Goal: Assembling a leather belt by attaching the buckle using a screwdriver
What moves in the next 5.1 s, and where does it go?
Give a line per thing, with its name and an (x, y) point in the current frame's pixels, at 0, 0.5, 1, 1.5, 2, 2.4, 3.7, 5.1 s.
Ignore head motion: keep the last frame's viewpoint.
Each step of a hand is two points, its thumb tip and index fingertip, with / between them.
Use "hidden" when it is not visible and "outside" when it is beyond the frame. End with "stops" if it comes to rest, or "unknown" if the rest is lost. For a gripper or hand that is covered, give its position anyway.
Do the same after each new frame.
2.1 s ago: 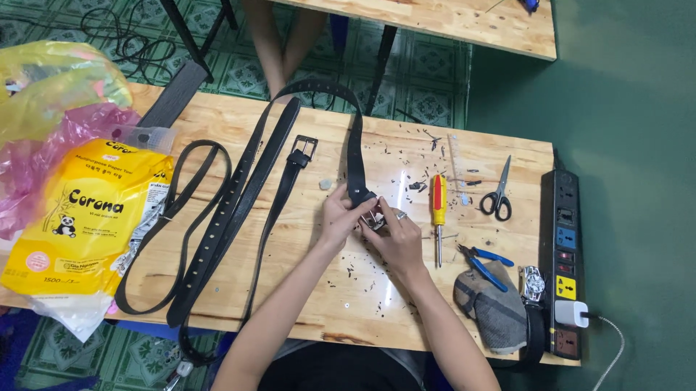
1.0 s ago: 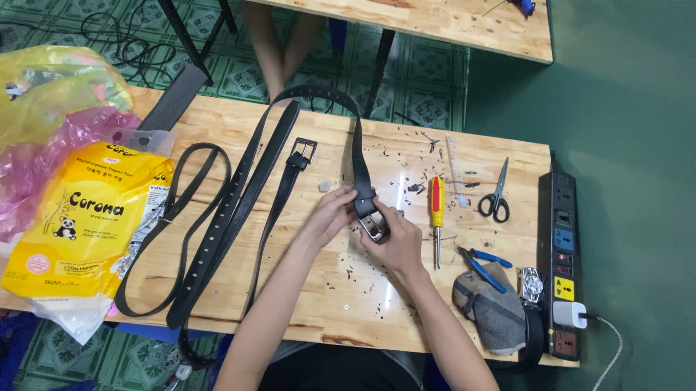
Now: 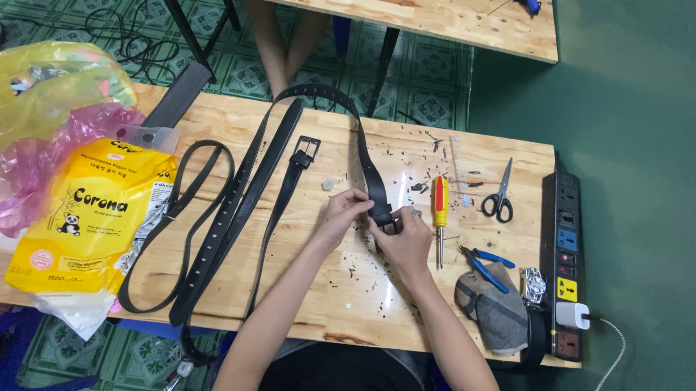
black leather belt with silver buckle: (372, 177) (370, 175) (364, 179) (353, 180) (353, 177) (350, 179) (349, 176) (353, 174)
left hand: (375, 204)/(372, 198) (372, 200)/(370, 195) (371, 208)/(375, 189) (371, 210)/(371, 185) (373, 204)/(371, 176) (372, 208)/(367, 176) (373, 210)/(362, 175) (371, 216)/(362, 190)
right hand: (369, 219)/(393, 221) (374, 218)/(390, 211) (371, 218)/(372, 222) (387, 213)/(385, 214) (386, 213)/(388, 206) (384, 216)/(383, 213) (380, 211)/(374, 214) (392, 207)/(384, 214)

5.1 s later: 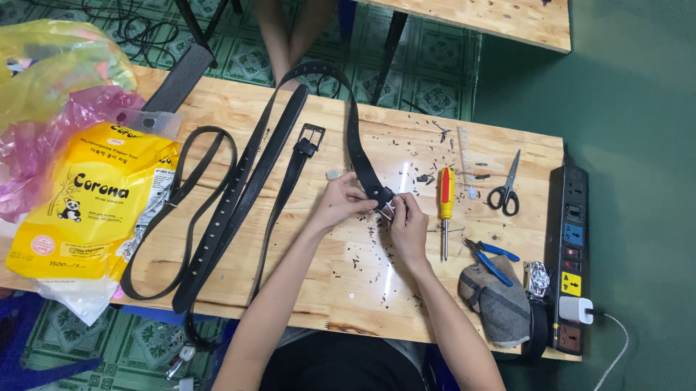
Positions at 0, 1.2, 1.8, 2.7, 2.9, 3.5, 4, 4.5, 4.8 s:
black leather belt with silver buckle: (360, 163) (356, 164) (360, 162) (363, 164) (365, 164) (365, 166) (386, 161) (392, 153) (388, 154)
left hand: (377, 206)/(368, 180) (373, 210)/(369, 187) (375, 211)/(369, 193) (379, 198)/(378, 188) (379, 200)/(377, 189) (381, 201)/(377, 195) (395, 201)/(377, 180) (394, 216)/(383, 175) (385, 220)/(377, 177)
right hand: (398, 198)/(391, 205) (394, 194)/(388, 201) (396, 196)/(390, 202) (388, 202)/(381, 210) (391, 202)/(383, 212) (393, 202)/(386, 212) (411, 199)/(399, 207) (405, 204)/(398, 187) (391, 218)/(403, 169)

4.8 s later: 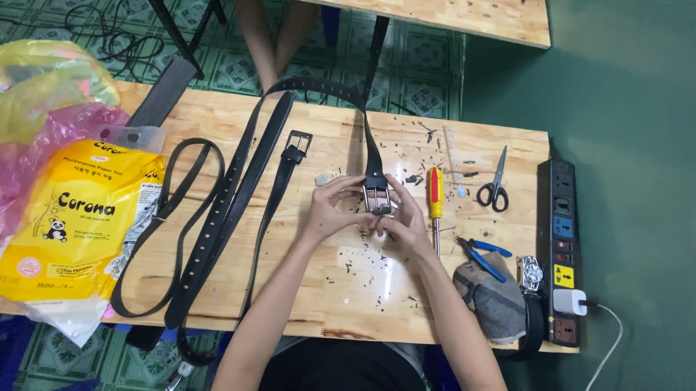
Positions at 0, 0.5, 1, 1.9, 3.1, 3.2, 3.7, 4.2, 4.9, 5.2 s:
left hand: (374, 221)/(363, 179) (376, 222)/(370, 179) (371, 203)/(367, 179) (374, 219)/(365, 179) (375, 207)/(371, 183) (376, 208)/(371, 184) (369, 197)/(365, 176) (370, 199)/(365, 179) (375, 201)/(373, 193) (366, 190)/(364, 186)
right hand: (380, 219)/(389, 169) (381, 226)/(391, 180) (382, 227)/(390, 183) (379, 220)/(392, 182) (381, 212)/(397, 185) (380, 213)/(396, 187) (387, 210)/(396, 182) (387, 208)/(393, 185) (396, 200)/(397, 191) (378, 211)/(388, 184)

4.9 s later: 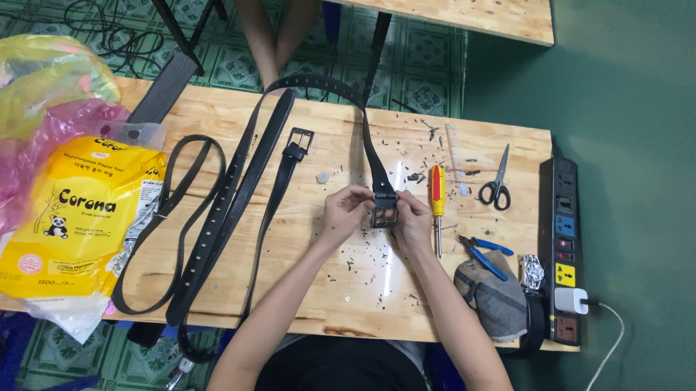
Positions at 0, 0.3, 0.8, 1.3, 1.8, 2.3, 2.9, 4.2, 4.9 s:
black leather belt with silver buckle: (375, 165) (369, 156) (370, 156) (372, 160) (369, 158) (371, 156) (360, 162) (340, 175) (338, 172)
left hand: (377, 200)/(375, 193) (368, 189)/(366, 186) (373, 202)/(365, 188) (373, 205)/(367, 192) (375, 202)/(367, 189) (371, 195)/(366, 186) (370, 192)/(367, 175) (376, 211)/(363, 176) (375, 201)/(363, 176)
right hand: (397, 200)/(398, 191) (380, 211)/(390, 184) (378, 211)/(386, 184) (385, 207)/(389, 188) (384, 203)/(391, 187) (390, 199)/(391, 189) (390, 198)/(388, 189) (375, 217)/(390, 191) (376, 216)/(386, 189)

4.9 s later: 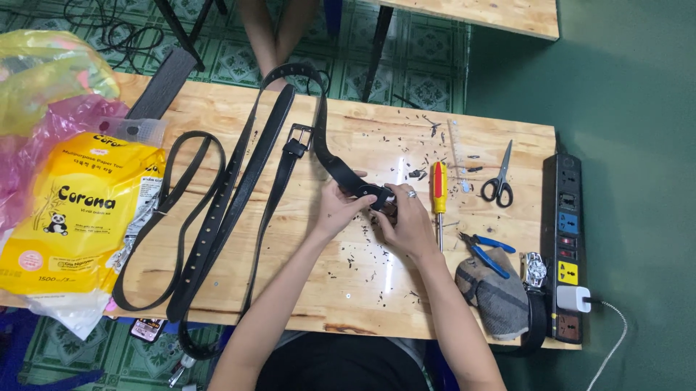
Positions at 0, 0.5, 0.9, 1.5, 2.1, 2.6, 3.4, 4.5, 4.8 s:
black leather belt with silver buckle: (338, 168) (341, 166) (337, 164) (341, 165) (344, 165) (351, 166) stops
left hand: (376, 198)/(364, 172) (370, 198)/(368, 181) (370, 193)/(366, 182) (372, 198)/(367, 189) (376, 200)/(370, 191) stops

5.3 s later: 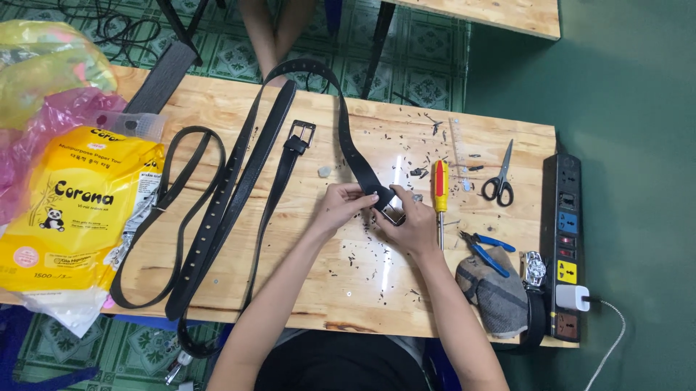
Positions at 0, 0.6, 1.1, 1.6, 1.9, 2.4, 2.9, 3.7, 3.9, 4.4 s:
black leather belt with silver buckle: (359, 167) (362, 159) (364, 167) (360, 168) (357, 168) (356, 168) (344, 159) (361, 157) stops
left hand: (382, 200)/(379, 189) (381, 195)/(378, 186) (377, 203)/(379, 190) (375, 204)/(375, 192) (371, 205)/(372, 192) (372, 200)/(370, 191) (365, 188)/(361, 179) (379, 189)/(374, 179) (380, 187)/(378, 180) (376, 189)/(374, 185)

